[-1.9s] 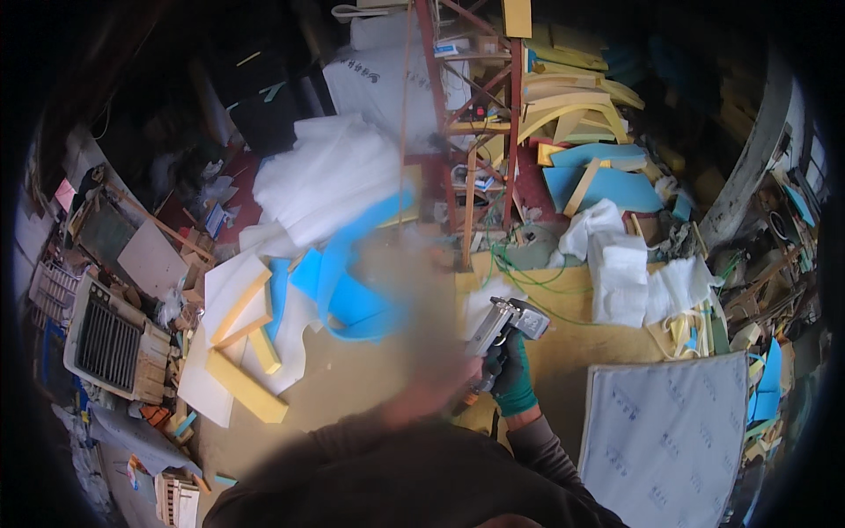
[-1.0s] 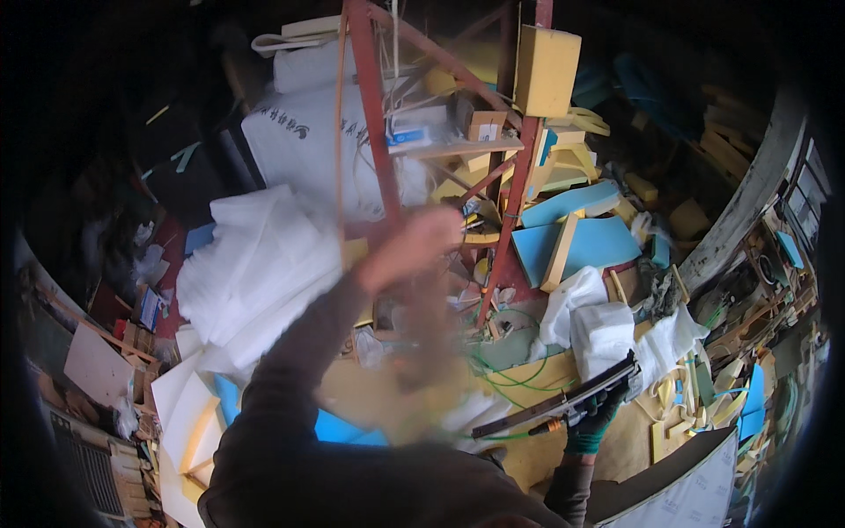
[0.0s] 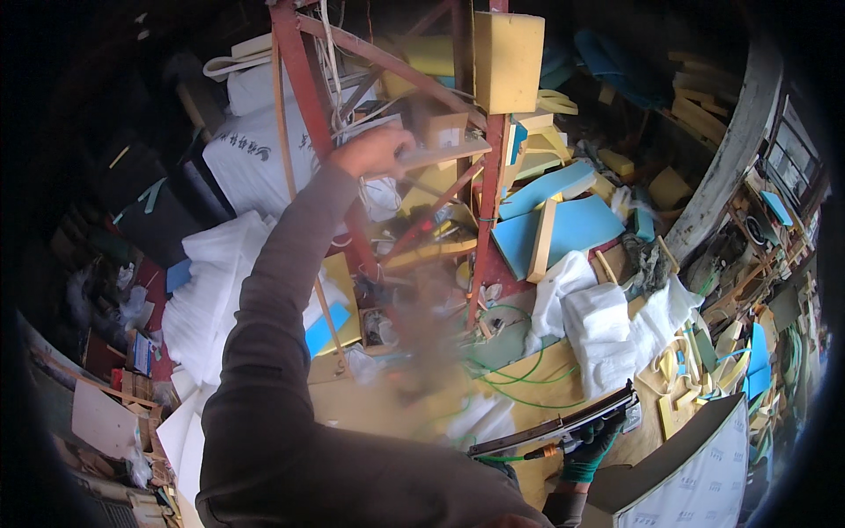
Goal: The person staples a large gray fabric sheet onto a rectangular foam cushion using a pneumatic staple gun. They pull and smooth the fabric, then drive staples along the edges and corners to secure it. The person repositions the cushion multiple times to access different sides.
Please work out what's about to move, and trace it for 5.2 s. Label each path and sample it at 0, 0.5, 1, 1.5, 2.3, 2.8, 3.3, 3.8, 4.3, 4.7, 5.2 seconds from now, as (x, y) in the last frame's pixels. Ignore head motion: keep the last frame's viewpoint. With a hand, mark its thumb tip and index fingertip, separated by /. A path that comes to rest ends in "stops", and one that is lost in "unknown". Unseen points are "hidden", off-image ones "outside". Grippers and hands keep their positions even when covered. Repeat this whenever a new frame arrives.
pneumatic staple gun: (588, 420) (578, 427) (582, 440) outside hidden hidden hidden hidden hidden hidden hidden
strip of metal staples: hidden hidden (495, 233) outside hidden hidden hidden hidden hidden hidden hidden
left hand: (397, 173)/(403, 156) (400, 168)/(404, 162) (448, 232)/(453, 228) outside unknown
right hand: (624, 414)/(609, 421) (614, 422)/(600, 430) (606, 444)/(596, 434) outside unknown

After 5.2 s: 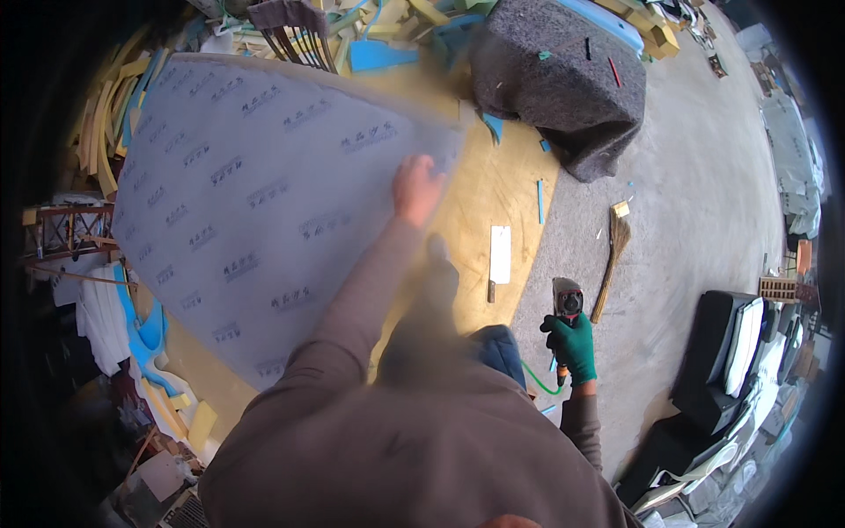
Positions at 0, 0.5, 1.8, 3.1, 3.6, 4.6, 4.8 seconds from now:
pneumatic staple gun: (566, 309) (558, 232) (523, 229) (472, 124) (473, 127) (528, 189) (527, 197)
gray printed fabric sheet: (257, 198) (258, 188) (290, 227) (329, 237) stops
left hand: (439, 176)/(427, 163) (447, 154)/(436, 148) (440, 154)/(437, 154) (460, 167)/(452, 148) (467, 170)/(453, 151) (434, 187)/(431, 181) (423, 208)/(418, 202)
right hand: (549, 321)/(551, 317) (551, 248)/(547, 233) (526, 235)/(519, 228) (477, 137)/(478, 140) (476, 139)/(487, 142) (529, 205)/(535, 208) (527, 214)/(536, 219)

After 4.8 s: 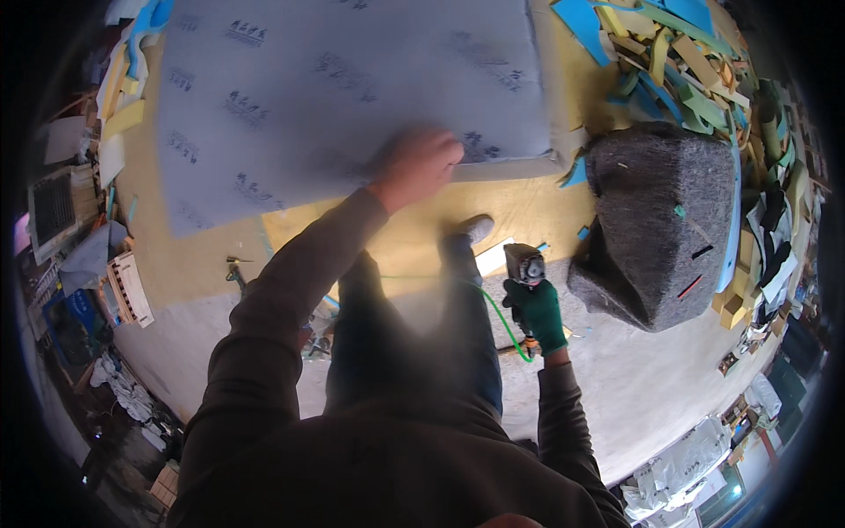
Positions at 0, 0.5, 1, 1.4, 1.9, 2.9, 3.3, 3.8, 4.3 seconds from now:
pneumatic staple gun: (526, 273) (448, 310) (393, 301) (368, 293) (286, 289) (248, 267) (232, 250) (180, 216) (191, 216)
gray printed fabric sheet: (346, 92) (306, 99) (298, 103) (285, 92) (228, 119) (234, 109) (240, 101) (242, 96) (234, 90)
left hand: (446, 169)/(449, 160) (354, 182)/(356, 152) (260, 204)/(257, 197) (191, 209)/(192, 210) (172, 198)/(174, 204) (189, 206)/(191, 210) (197, 207)/(198, 209) (204, 208)/(207, 210) (211, 210)/(210, 214)
right hand: (507, 283)/(508, 295) (431, 315)/(429, 319) (386, 312)/(383, 313) (360, 300)/(368, 310) (284, 302)/(292, 307) (250, 280)/(259, 280) (237, 269)/(247, 272) (195, 227)/(204, 231) (207, 228)/(215, 228)

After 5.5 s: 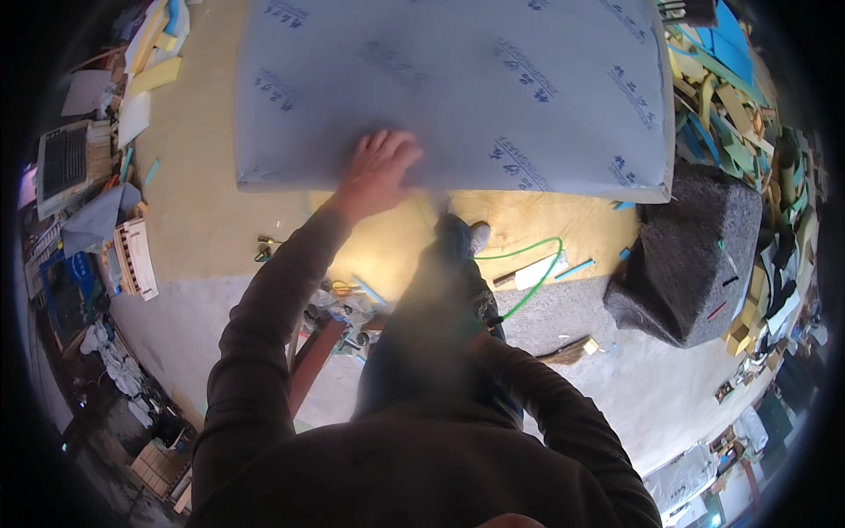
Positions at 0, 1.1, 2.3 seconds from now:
gray printed fabric sheet: (456, 79) (454, 80) (479, 76)
left hand: (410, 184)/(414, 156) (345, 164)/(334, 146) (443, 151)/(442, 146)
right hand: (429, 323)/(431, 306) (561, 158)/(550, 134) (563, 167)/(555, 131)

